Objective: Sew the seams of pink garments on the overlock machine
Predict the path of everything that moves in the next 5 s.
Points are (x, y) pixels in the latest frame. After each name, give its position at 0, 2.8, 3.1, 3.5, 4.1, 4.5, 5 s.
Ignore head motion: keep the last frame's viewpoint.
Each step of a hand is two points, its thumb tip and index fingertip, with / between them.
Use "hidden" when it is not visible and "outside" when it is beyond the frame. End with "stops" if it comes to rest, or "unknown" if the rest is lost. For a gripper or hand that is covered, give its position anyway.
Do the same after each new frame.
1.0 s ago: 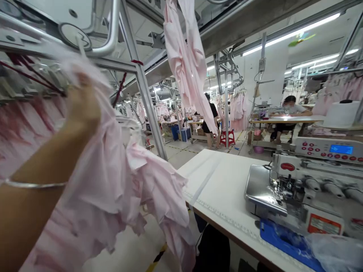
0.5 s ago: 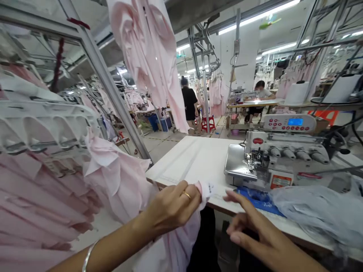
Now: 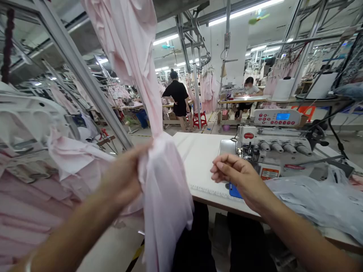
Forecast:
pale pink garment: (163, 196) (221, 229) (231, 219) (232, 213) (219, 214) (209, 216) (208, 213)
left hand: (158, 142)/(174, 152) (233, 185)/(237, 177) (238, 197)/(239, 184) (233, 179)/(227, 182) (211, 190)/(205, 189) (207, 184)/(207, 186) (213, 177)/(213, 181)

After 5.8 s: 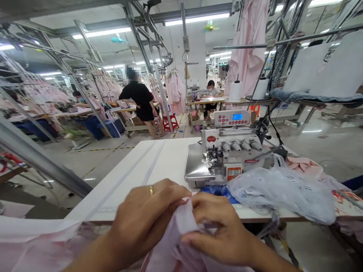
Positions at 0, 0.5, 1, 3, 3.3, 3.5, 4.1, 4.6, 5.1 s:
pale pink garment: (184, 246) (194, 211) (202, 221) (195, 198) (192, 192) (188, 188) (191, 196) (201, 199) (200, 199)
left hand: (180, 194)/(190, 195) (199, 162)/(199, 163) (213, 181)/(213, 169) (186, 177)/(183, 185) (185, 151)/(180, 161) (189, 137)/(185, 144) (185, 170)/(181, 169) (210, 168)/(212, 171) (209, 168)/(212, 170)
right hand: (183, 233)/(189, 236) (203, 198)/(213, 212) (210, 215)/(218, 229) unknown

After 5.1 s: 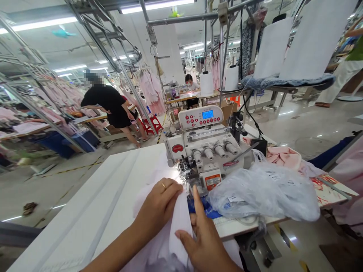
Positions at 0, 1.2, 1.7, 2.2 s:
pale pink garment: (167, 242) (164, 245) (156, 240) (161, 254)
left hand: (178, 191)/(184, 192) (176, 189)/(181, 187) (179, 186)/(179, 190) (173, 199)/(182, 190)
right hand: (177, 233)/(194, 190) (183, 236)/(184, 209) (182, 232)/(191, 242) (183, 228)/(195, 247)

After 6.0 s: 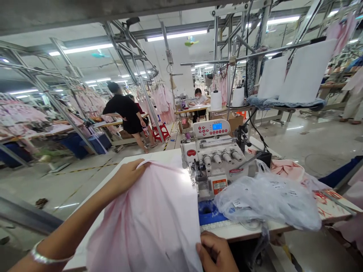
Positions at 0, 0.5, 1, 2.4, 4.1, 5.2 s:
pale pink garment: (150, 219) (147, 205) (153, 213) (149, 228) outside outside
left hand: (148, 161)/(151, 166) (150, 134)/(144, 139) (165, 155)/(161, 140) (176, 183)/(188, 182) outside/(104, 229) (186, 231)/(192, 232)
right hand: (192, 240)/(192, 255) (191, 222)/(195, 240) (193, 220)/(196, 240) (190, 205)/(186, 228) (177, 232)/(180, 244) (187, 226)/(190, 236)

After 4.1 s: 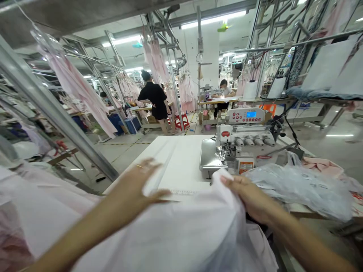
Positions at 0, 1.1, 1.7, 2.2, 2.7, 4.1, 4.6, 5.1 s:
pale pink garment: (190, 234) (215, 217) (210, 188) (203, 194) (215, 200) hidden hidden (209, 166)
left hand: (172, 188)/(168, 166) (222, 180)/(224, 184) (222, 150)/(224, 154) (208, 154)/(210, 159) (225, 170)/(227, 160) (283, 167)/(292, 172) (311, 170)/(304, 165) (271, 151)/(260, 151)
right hand: (220, 173)/(219, 184) (222, 178)/(223, 186) (222, 190)/(223, 195) (215, 178)/(221, 189) (225, 190)/(233, 202) unknown

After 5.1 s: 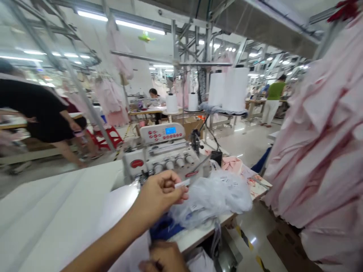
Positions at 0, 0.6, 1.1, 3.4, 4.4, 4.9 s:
pale pink garment: (122, 230) outside outside outside outside (73, 268)
small white label: (182, 184) (128, 221) (135, 217) hidden hidden hidden
left hand: (190, 186)/(180, 187) (100, 239)/(123, 215) (130, 217)/(135, 218) (73, 208)/(70, 217) outside (149, 212)/(153, 215)
right hand: (131, 269)/outside outside outside outside (146, 255)/outside (144, 258)/outside

